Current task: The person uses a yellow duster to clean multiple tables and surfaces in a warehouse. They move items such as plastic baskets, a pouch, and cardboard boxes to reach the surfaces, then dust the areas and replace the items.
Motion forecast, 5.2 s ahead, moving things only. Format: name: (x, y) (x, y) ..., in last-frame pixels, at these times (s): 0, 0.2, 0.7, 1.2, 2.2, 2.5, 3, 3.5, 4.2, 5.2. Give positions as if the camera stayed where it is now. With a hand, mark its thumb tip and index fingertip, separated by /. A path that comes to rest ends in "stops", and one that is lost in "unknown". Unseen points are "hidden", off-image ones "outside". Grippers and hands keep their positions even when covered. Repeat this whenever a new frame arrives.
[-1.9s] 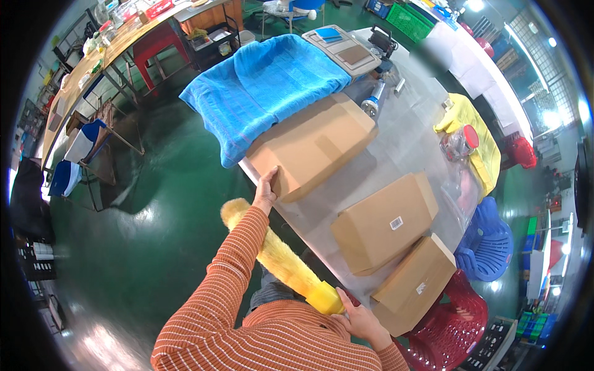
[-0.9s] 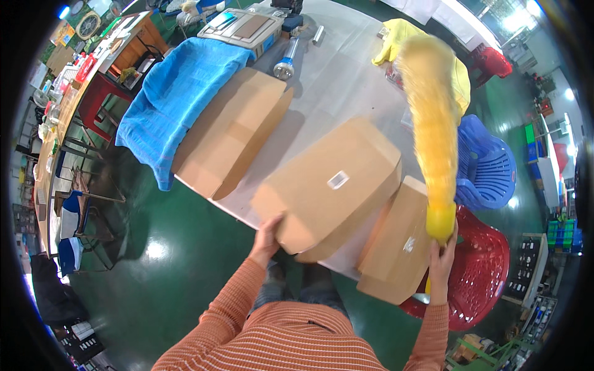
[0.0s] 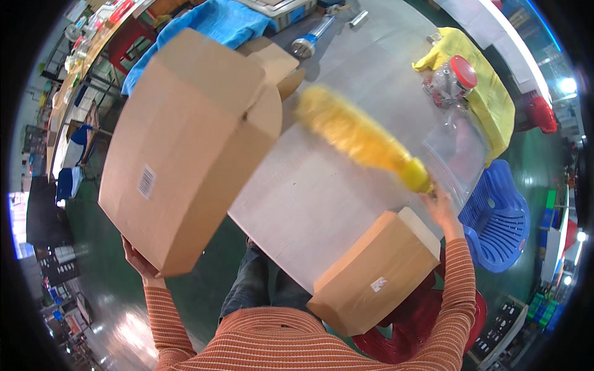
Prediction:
yellow duster: (371, 144) (413, 113) (237, 283) (344, 233) (238, 250) (254, 234) (252, 279) (276, 290) (431, 335) (486, 252)
cardboard box with barcode label: (186, 148) (154, 156) (115, 207) (89, 225) (93, 238) (128, 211) (274, 161) (277, 153) stops
left hand: (123, 235)/(131, 219) (112, 242)/(115, 225) (107, 259)/(108, 243) (99, 272)/(100, 257) (105, 276)/(106, 263) (123, 245)/(130, 231) (228, 177)/(232, 171) (197, 186)/(187, 183) (311, 280)/(310, 270) (315, 295)/(313, 287)
right hand: (421, 191)/(429, 167) (418, 165)/(431, 146) (286, 313)/(288, 287) (311, 270)/(336, 261) (282, 312)/(293, 290) (284, 296)/(299, 275) (288, 330)/(296, 306) (301, 361)/(320, 347) outside/(397, 370) (437, 293)/(450, 284)

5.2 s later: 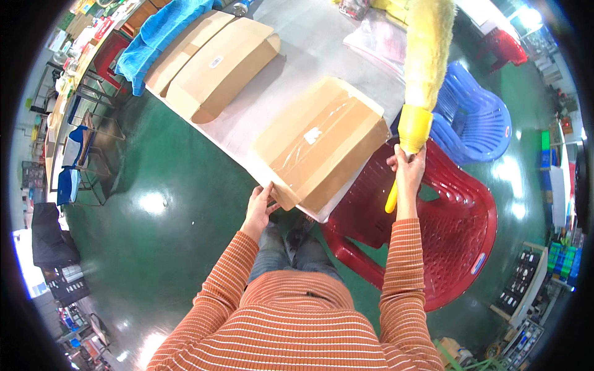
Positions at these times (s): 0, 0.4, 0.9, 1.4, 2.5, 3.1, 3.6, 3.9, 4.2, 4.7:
yellow duster: (424, 79) (380, 44) (359, 61) (359, 66) (364, 72) (366, 50) (315, 125) (288, 157) (293, 182) (327, 107)
cardboard box with clear tape and torn label: (320, 144) (314, 143) (310, 146) (314, 147) (311, 133) (295, 147) (217, 176) (164, 178) (156, 188) (146, 193)
left hand: (268, 183)/(270, 184) (262, 187)/(274, 187) (275, 186)/(279, 183) (278, 186)/(286, 182) (256, 151)/(259, 148) (253, 175)/(245, 164) (179, 235)/(184, 227) (141, 245)/(147, 234) (135, 251)/(142, 239) (135, 262)/(140, 249)
right hand: (398, 145)/(411, 136) (380, 103)/(395, 89) (369, 112)/(375, 101) (372, 111)/(375, 106) (369, 114)/(371, 112) (373, 103)/(386, 91) (359, 177)/(366, 157) (347, 211)/(351, 190) (353, 230)/(358, 207) (361, 162)/(367, 145)

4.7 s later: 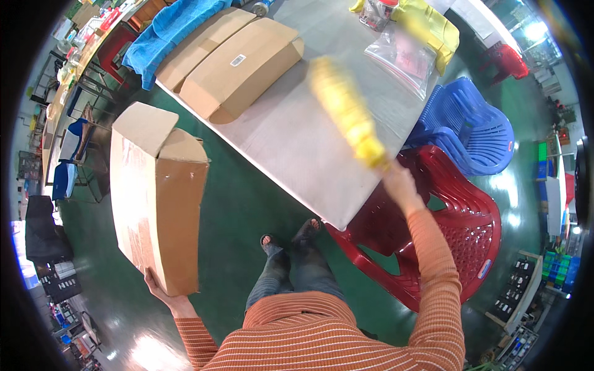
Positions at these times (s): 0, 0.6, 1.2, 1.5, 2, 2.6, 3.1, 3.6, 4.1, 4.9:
yellow duster: (349, 116) (268, 183) (316, 190) (306, 247) (341, 246) (389, 186) (368, 174) (369, 174) (366, 177) (359, 72)
cardboard box with clear tape and torn label: (158, 197) (148, 212) (184, 193) (264, 140) (300, 111) (293, 109) stops
clear plastic zip bags: (402, 58) (402, 58) (402, 58) (402, 58) (402, 58) (402, 58) (402, 58) (409, 57) (414, 48) (434, 7)
left hand: (143, 272)/(148, 258) (145, 284)/(147, 270) (158, 259)/(164, 247) (220, 189)/(222, 181) (277, 139)/(257, 140) (260, 104)/(250, 105) (385, 64)/(377, 73) (400, 60)/(395, 65) (403, 47)/(405, 47) outside
right hand: (381, 171)/(386, 155) (328, 223)/(327, 200) (365, 233)/(367, 211) (366, 268)/(361, 245) (399, 291)/(404, 266) (411, 268)/(422, 248) (347, 241)/(359, 236) (345, 236)/(355, 234) (341, 241)/(355, 237) (371, 127)/(382, 115)

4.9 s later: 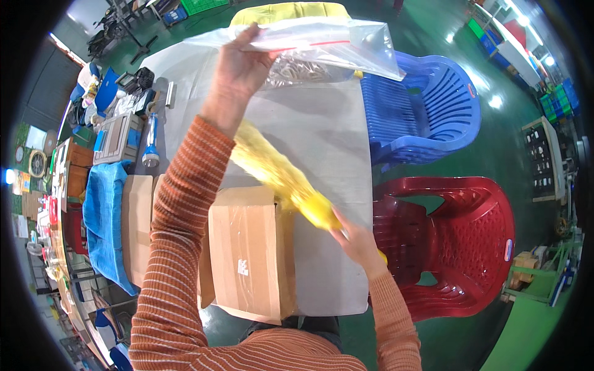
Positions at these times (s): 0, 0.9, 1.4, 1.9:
yellow duster: (283, 178) (377, 125) (366, 144) (209, 126)
clear plastic zip bags: (306, 48) (100, 177) (102, 211) (102, 247)
left hand: (249, 27)/(264, 25) (56, 211)/(60, 193) (68, 246)/(67, 229) (69, 271)/(68, 255)
right hand: (334, 232)/(336, 209) (379, 163)/(389, 158) (373, 192)/(381, 184) (247, 152)/(244, 153)

